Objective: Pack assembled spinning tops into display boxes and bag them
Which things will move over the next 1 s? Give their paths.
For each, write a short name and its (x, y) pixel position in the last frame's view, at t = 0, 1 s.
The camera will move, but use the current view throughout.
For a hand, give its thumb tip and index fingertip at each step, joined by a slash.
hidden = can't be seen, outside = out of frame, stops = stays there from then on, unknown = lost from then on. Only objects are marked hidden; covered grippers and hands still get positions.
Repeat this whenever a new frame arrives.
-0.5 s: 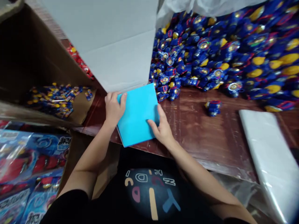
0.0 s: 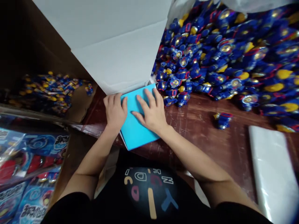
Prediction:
blue and white cardboard display box: (133, 106) (120, 102)
left hand: (126, 98)/(123, 96) (137, 130)/(129, 116)
right hand: (131, 115)/(136, 98) (123, 111)/(119, 106)

